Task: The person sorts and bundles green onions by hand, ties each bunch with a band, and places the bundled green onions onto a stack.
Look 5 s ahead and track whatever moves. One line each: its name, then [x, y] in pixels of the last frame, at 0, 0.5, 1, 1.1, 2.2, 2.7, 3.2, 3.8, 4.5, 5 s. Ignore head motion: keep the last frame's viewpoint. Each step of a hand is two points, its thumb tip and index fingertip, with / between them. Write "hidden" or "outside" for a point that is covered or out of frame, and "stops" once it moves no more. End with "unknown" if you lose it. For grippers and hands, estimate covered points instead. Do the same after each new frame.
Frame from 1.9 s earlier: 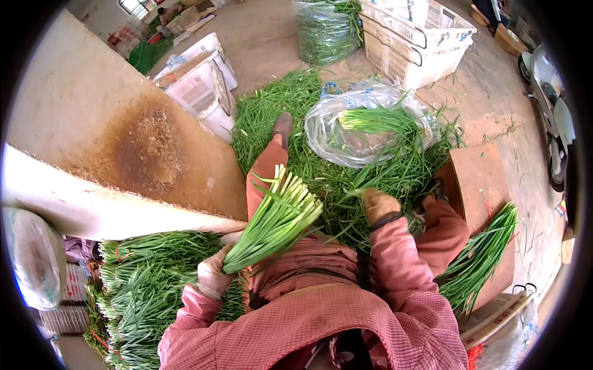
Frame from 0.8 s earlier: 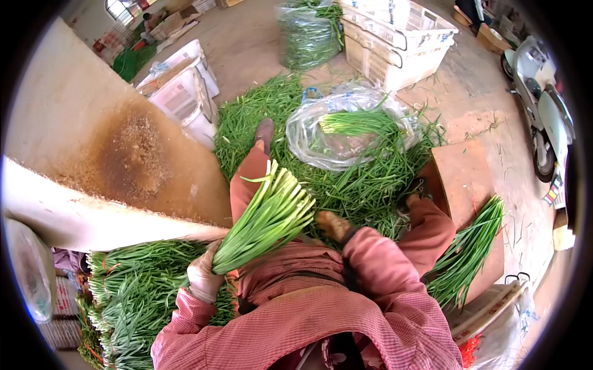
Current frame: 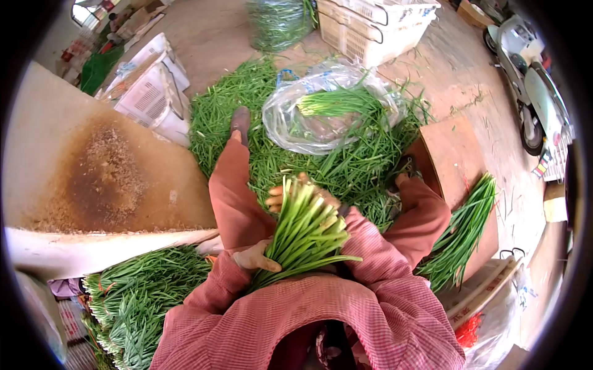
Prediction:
bunch of green onions: [301, 233] [284, 232] [289, 232] [290, 233] [285, 233] [290, 231] [283, 243] [287, 241] [266, 225] [276, 236]
left hand: [280, 272]/[295, 244] [281, 266]/[280, 243] [288, 262]/[284, 240] [288, 262]/[284, 239] [263, 245]/[274, 235] [272, 254]/[283, 235] [295, 237]/[303, 211] [307, 232]/[316, 214] [281, 179]/[293, 155] [299, 196]/[310, 165]
right hand: [306, 171]/[271, 191] [396, 175]/[389, 175] [309, 208]/[312, 192] [306, 211]/[308, 198] [342, 178]/[339, 173] [332, 245]/[325, 203] [301, 216]/[283, 186] [293, 201]/[290, 186] [297, 219]/[294, 216] [362, 169]/[358, 162]

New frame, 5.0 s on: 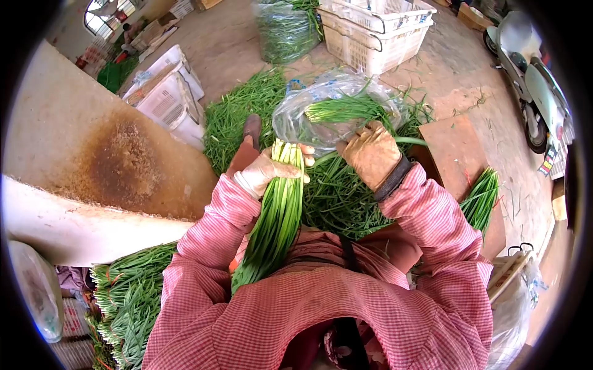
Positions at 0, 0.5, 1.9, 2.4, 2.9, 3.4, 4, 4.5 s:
bunch of green onions: [279, 211] [278, 230] [248, 195] [249, 195] [258, 190] [261, 184] [244, 183] [190, 149]
left hand: [299, 174]/[310, 149] [316, 182]/[322, 160] [305, 243]/[304, 242] [310, 242]/[313, 241] [312, 248]/[311, 247] [318, 244]/[318, 242] [315, 230]/[318, 225] [163, 139]/[151, 125]
right hand: [355, 151]/[351, 146] [288, 126]/[300, 67] [317, 192]/[318, 188] [273, 210]/[265, 203] [270, 141]/[260, 124] [245, 104]/[243, 107] [231, 152]/[222, 139] [216, 175]/[205, 114]

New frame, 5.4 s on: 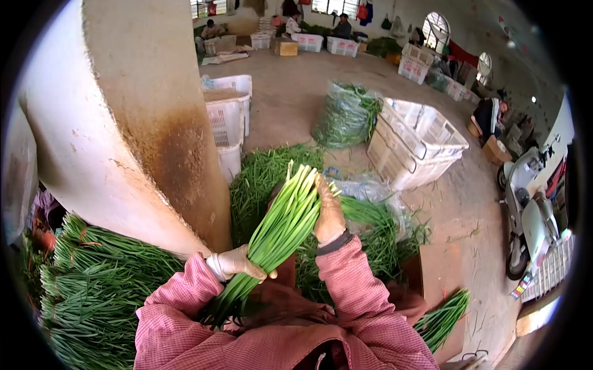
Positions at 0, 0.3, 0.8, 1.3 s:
bunch of green onions: [280, 227] [282, 268] [287, 267] [293, 271]
left hand: [266, 278]/[278, 259] [270, 313]/[278, 297] [281, 315]/[284, 295] [283, 318]/[288, 293]
right hand: [321, 178]/[309, 177] [370, 211]/[357, 218] [334, 253]/[338, 245] [356, 234]/[364, 231]

